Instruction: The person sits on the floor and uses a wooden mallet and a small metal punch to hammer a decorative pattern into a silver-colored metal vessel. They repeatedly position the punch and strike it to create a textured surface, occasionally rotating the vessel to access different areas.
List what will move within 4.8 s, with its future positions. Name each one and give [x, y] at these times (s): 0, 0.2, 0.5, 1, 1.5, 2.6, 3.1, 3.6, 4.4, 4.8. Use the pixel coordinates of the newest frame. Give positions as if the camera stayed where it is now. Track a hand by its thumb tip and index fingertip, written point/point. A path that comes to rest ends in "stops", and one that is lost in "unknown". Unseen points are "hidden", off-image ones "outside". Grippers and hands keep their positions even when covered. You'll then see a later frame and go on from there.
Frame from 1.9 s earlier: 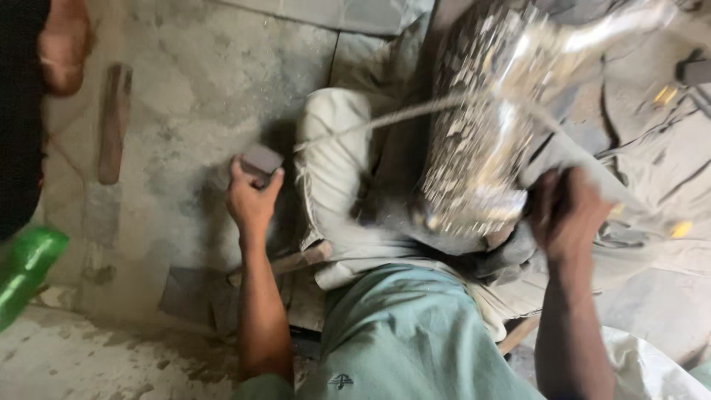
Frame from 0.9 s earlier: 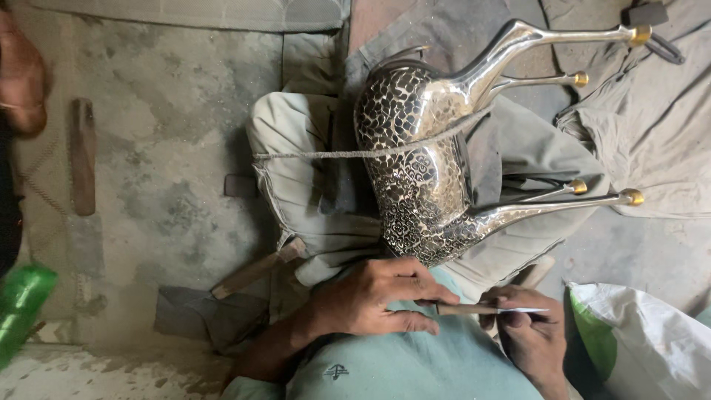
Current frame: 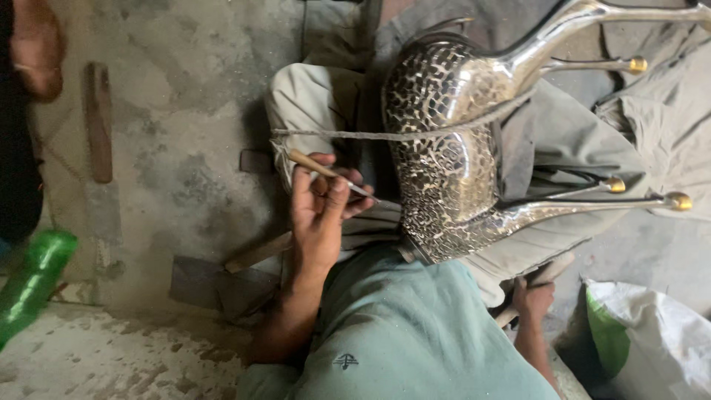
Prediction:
small wooden-handled metal punch: [331, 174] [342, 172] [373, 162] [403, 158] [406, 156] hidden hidden hidden hidden [358, 146]
flat wooden mallet stick: [538, 287] [532, 286] [650, 299] [592, 207] [485, 37] [472, 102] [469, 99] [461, 110] [486, 132] [505, 210]
left hand: [340, 181]/[331, 160] [354, 181]/[341, 159] [400, 182]/[382, 154] [420, 176]/[410, 165] [423, 171]/[411, 155] [423, 186]/[413, 171] [419, 187]/[411, 167] [419, 188]/[409, 170] [412, 187]/[403, 164] [373, 157]/[360, 139]
right hand: [519, 258]/[541, 271] [514, 256]/[551, 275] [666, 257]/outside [641, 137]/[664, 92] [577, 51]/[531, 4] [577, 114]/[521, 47] [581, 113]/[520, 62] [577, 135]/[528, 73] [604, 168]/[547, 113] [653, 244]/[668, 231]

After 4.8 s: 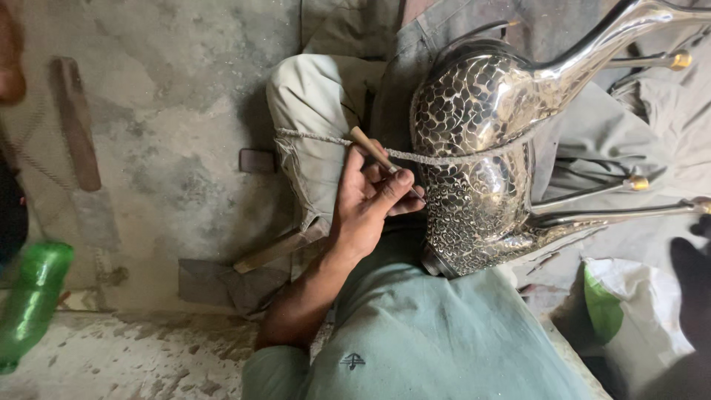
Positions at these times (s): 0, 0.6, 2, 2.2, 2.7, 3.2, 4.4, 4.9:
small wooden-handled metal punch: [386, 162] [305, 159] hidden [478, 225] [492, 192] [529, 238] [506, 215] [512, 207]
flat wooden mallet stick: [550, 236] [543, 275] hidden hidden hidden hidden hidden hidden
small gray sharpening stone: [257, 161] [257, 161] [346, 224] [485, 244] [515, 167] [510, 167] [477, 198] [484, 204]
left hand: [404, 176]/[385, 153] [324, 170]/[308, 156] [373, 244]/[362, 218] [488, 245]/[480, 235] [502, 215]/[496, 188] [508, 204]/[539, 179] [489, 210]/[478, 167] [489, 213]/[485, 170]
right hand: [670, 242]/[686, 230] [571, 250]/[538, 272] [498, 261]/[483, 234] [471, 286]/[494, 226] [511, 197]/[503, 201] [531, 243]/[524, 228] [499, 229]/[513, 212] [514, 226]/[523, 208]

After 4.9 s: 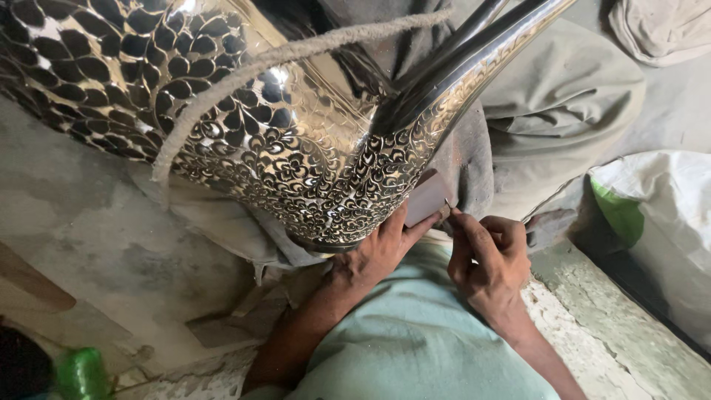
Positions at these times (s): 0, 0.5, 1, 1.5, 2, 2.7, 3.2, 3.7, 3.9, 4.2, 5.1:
small wooden-handled metal punch: [451, 209] [452, 208] [455, 202] [455, 188] [460, 196] [462, 203] [460, 190] [458, 190] [461, 202] stops
small gray sharpening stone: [428, 200] [428, 195] [440, 191] [445, 185] [448, 185] [449, 185] [445, 188] [456, 179] [454, 183] [454, 182] [464, 175]
left hand: [433, 216]/[401, 182] [432, 217]/[403, 178] [434, 211]/[407, 194] [439, 209]/[416, 177] [449, 212]/[409, 176] [446, 204]/[406, 167] [445, 208]/[403, 180] [431, 198]/[420, 166] [441, 201]/[410, 174] [447, 207]/[411, 173] [449, 206]/[431, 170]
right hand: [462, 228]/[461, 212] [461, 218]/[458, 206] [465, 214]/[463, 202] [469, 205]/[466, 201] [469, 204]/[469, 201] [470, 204]/[471, 199] [474, 205]/[475, 199] [469, 204]/[470, 199] [469, 208]/[469, 203] stops

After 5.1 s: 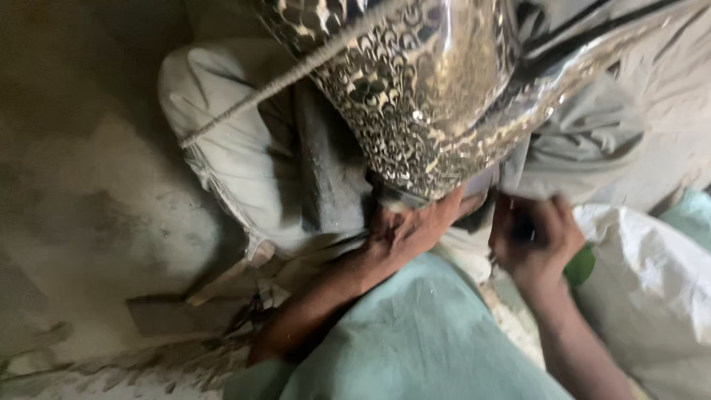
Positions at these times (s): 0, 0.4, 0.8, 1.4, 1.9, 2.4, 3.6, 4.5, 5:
small wooden-handled metal punch: [500, 194] [500, 208] [493, 207] [493, 190] [498, 189] [500, 185] [497, 191] [500, 173] [499, 204]
small gray sharpening stone: [481, 181] [478, 184] [476, 199] [480, 191] [485, 184] [487, 179] [488, 180] [482, 184] [480, 185]
left hand: [466, 205]/[467, 164] [473, 206]/[457, 163] [457, 207]/[483, 186] [447, 217]/[473, 194] [473, 198]/[459, 157] [475, 195]/[457, 161] [471, 200]/[463, 162] [454, 191]/[457, 159] [468, 205]/[449, 169]
right hand: [504, 196]/[510, 196] [496, 216]/[510, 199] [492, 217]/[500, 200] [501, 204]/[500, 187] [505, 195]/[503, 181] [507, 190]/[506, 180] [506, 192]/[505, 182] [507, 186]/[506, 174] [497, 214]/[504, 190]

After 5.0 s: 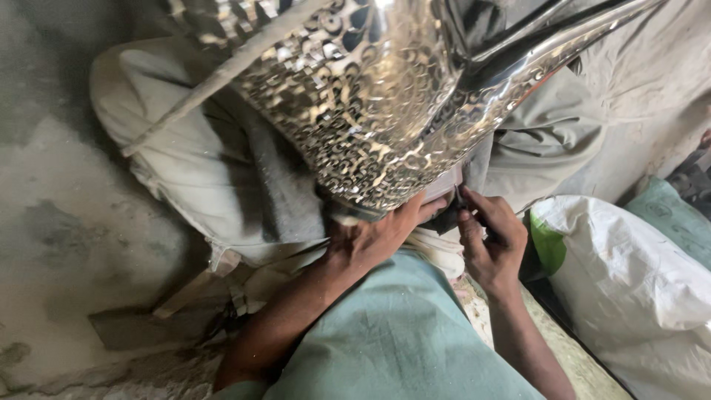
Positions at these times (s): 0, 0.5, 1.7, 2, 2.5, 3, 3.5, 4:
small wooden-handled metal punch: [463, 203] [464, 218] [461, 187] [464, 187] [465, 177] [463, 196] [466, 179] [470, 185]
small gray sharpening stone: [443, 186] [443, 202] [443, 189] [445, 186] [449, 179] [454, 177] [455, 179] [461, 169]
left hand: [433, 206]/[412, 169] [411, 211]/[448, 194] [440, 203]/[427, 164] [433, 203]/[423, 160] [441, 194]/[426, 157] [438, 200]/[419, 164] [408, 187]/[431, 172] [437, 192]/[424, 155]
right hand: [462, 213]/[468, 189] [456, 223]/[467, 201] [468, 195]/[471, 189] stops

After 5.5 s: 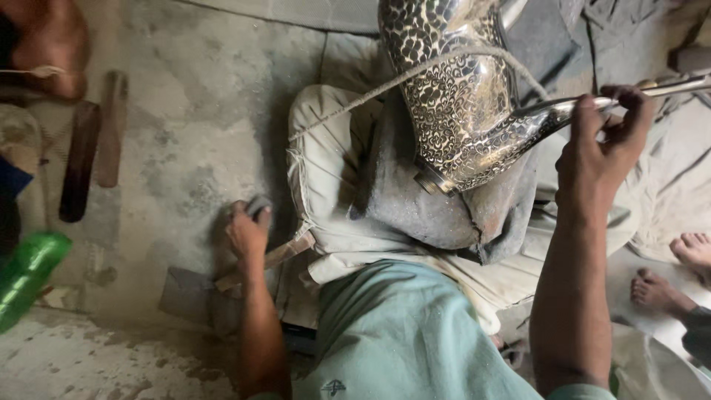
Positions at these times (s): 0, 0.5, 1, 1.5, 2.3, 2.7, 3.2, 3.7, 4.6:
engraved metal deer figure: [455, 78] [448, 108] [453, 193] stops
small wooden-handled metal punch: hidden [575, 169] [581, 239] [532, 359] [366, 259] [342, 224] [379, 216] [416, 198] hidden
flat wooden mallet stick: hidden hidden hidden hidden hidden hidden hidden [676, 326] [530, 232]
left hand: [272, 193]/[245, 188] [351, 138]/[336, 100] [379, 182]/[369, 156] [414, 230]/[419, 203] [373, 263]/[369, 251] [346, 229]/[340, 208] [389, 234]/[394, 215] [434, 216]/[422, 206] [417, 208]/[407, 188]
right hand: [588, 95]/[611, 83] [546, 140]/[549, 157] [564, 248]/[578, 228] [591, 376]/[589, 375] [484, 292]/[488, 284] [463, 301]/[478, 272] [486, 291]/[508, 285] [679, 296]/outside [599, 250]/[601, 216]

